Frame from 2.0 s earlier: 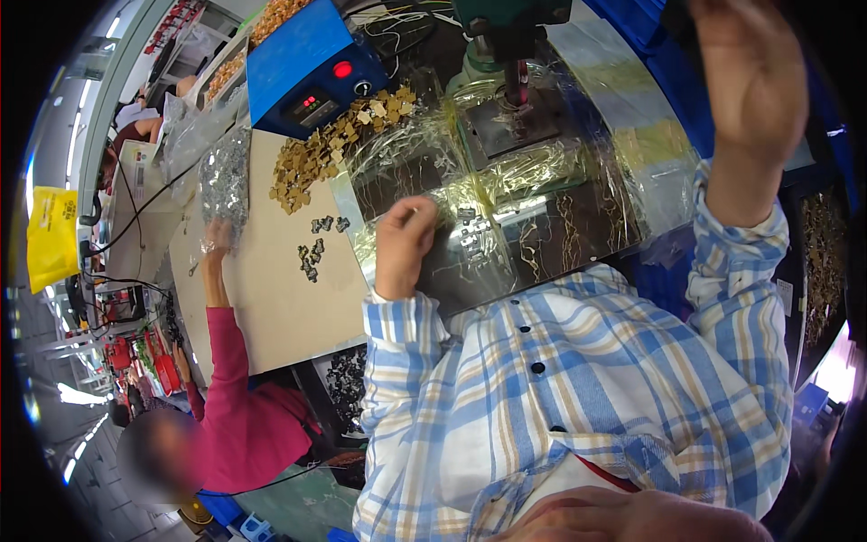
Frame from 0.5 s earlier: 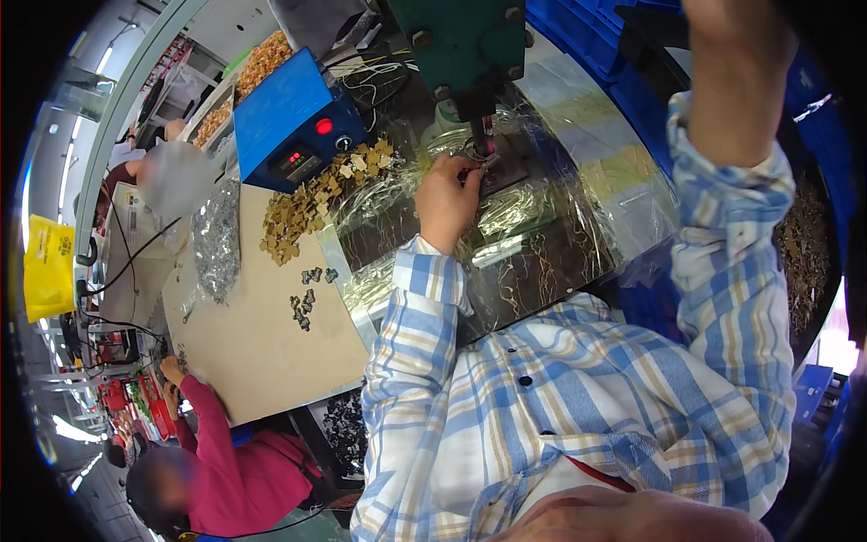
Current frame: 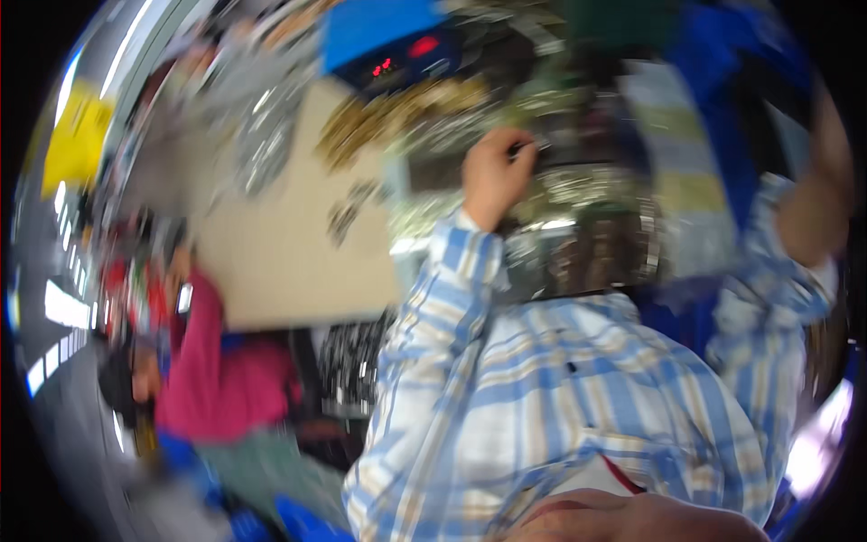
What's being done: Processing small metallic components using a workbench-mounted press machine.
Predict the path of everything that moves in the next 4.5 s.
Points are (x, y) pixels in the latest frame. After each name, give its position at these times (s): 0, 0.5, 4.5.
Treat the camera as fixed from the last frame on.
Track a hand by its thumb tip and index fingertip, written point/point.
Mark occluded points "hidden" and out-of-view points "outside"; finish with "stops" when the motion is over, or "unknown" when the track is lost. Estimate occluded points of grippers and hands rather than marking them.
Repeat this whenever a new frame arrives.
left hand: (529, 150)/(526, 144) (315, 346)/(312, 343) (493, 242)/(493, 240)

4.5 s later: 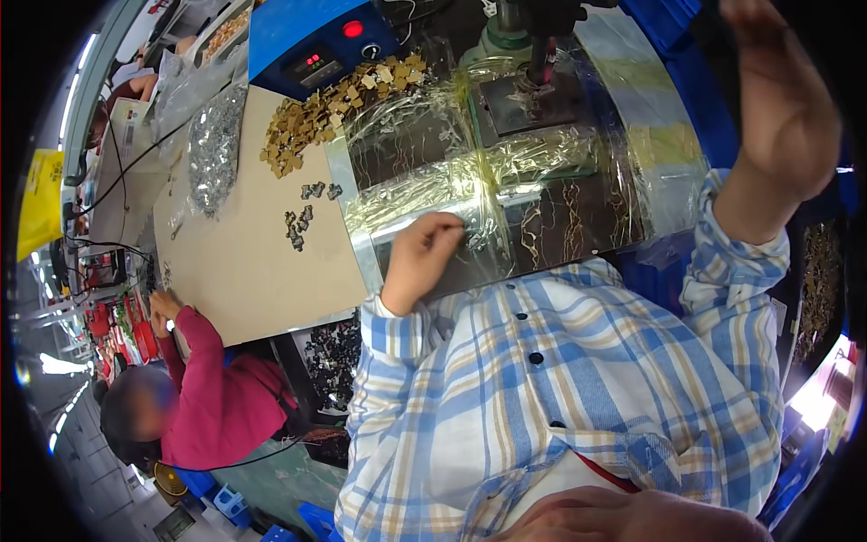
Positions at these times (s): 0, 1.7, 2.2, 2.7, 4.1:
small dark metal component: (462, 233) (525, 99) (520, 105) hidden hidden
handful of small dark metal components: hidden hidden hidden (333, 357) (438, 154)
left hand: (452, 229)/(452, 226) (513, 108)/(512, 105) (505, 111)/(499, 107) (333, 356)/(330, 358) (389, 171)/(387, 159)

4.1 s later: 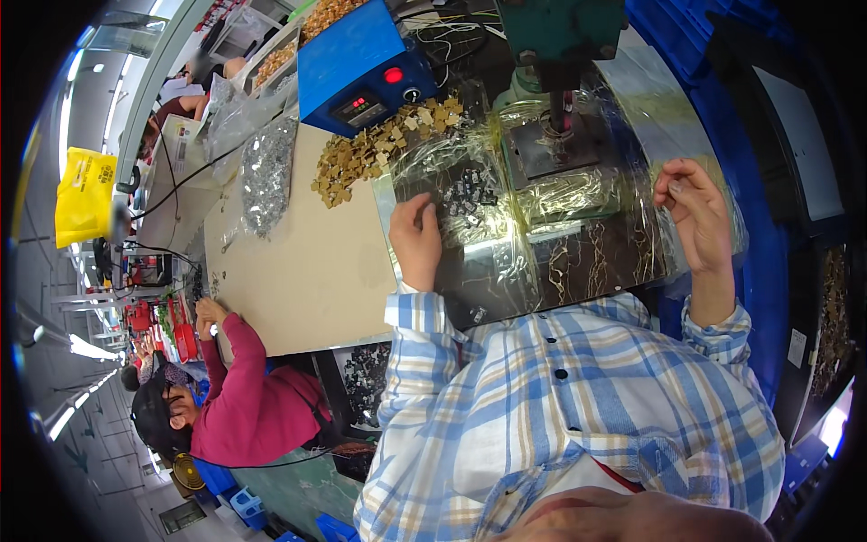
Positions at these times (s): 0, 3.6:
left hand: (430, 207)/(428, 196) (453, 182)/(450, 181)

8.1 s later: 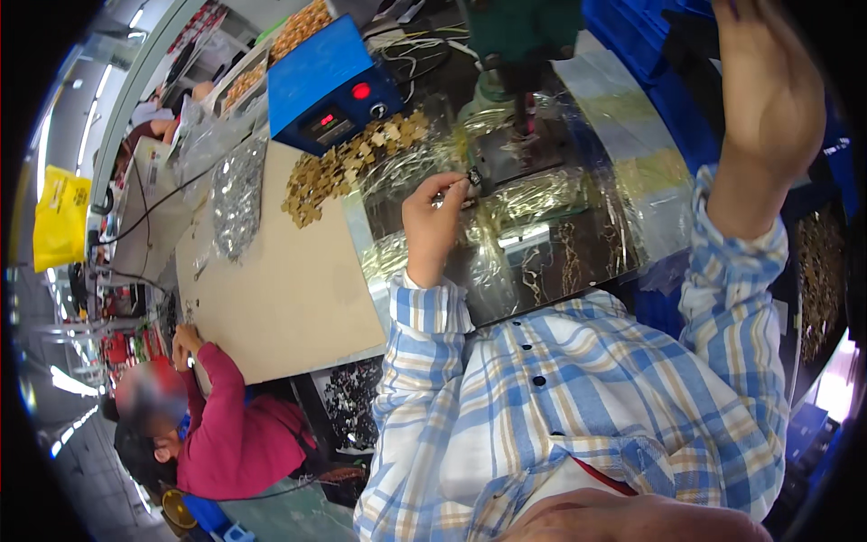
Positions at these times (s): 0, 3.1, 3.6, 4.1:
small dark metal component: (473, 178) (518, 147) (515, 150) hidden
left hand: (458, 187)/(457, 182) (509, 153)/(507, 151) (503, 155)/(500, 151) (421, 198)/(424, 196)

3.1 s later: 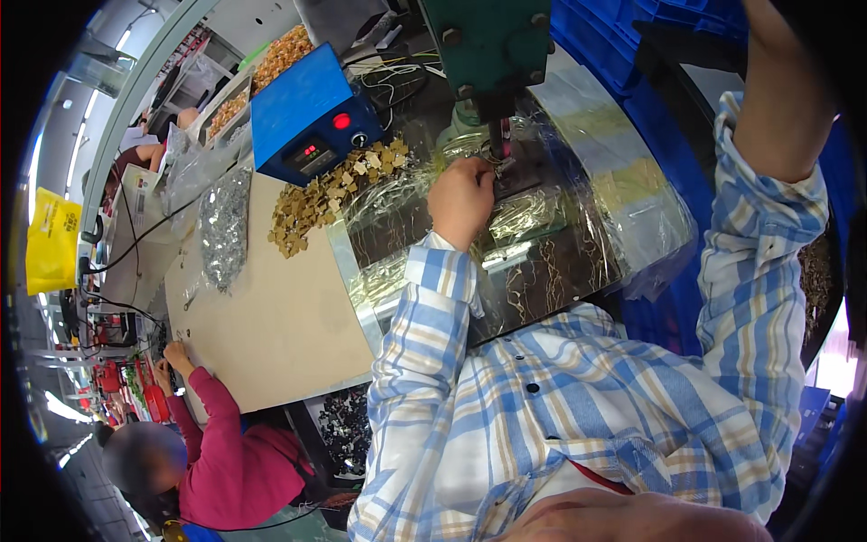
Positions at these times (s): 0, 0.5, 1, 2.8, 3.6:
small dark metal component: hidden hidden hidden (406, 250) (444, 214)
left hand: (487, 175)/(485, 173) (482, 177)/(478, 173) (404, 225)/(407, 222) (404, 218)/(411, 215) (441, 217)/(440, 211)

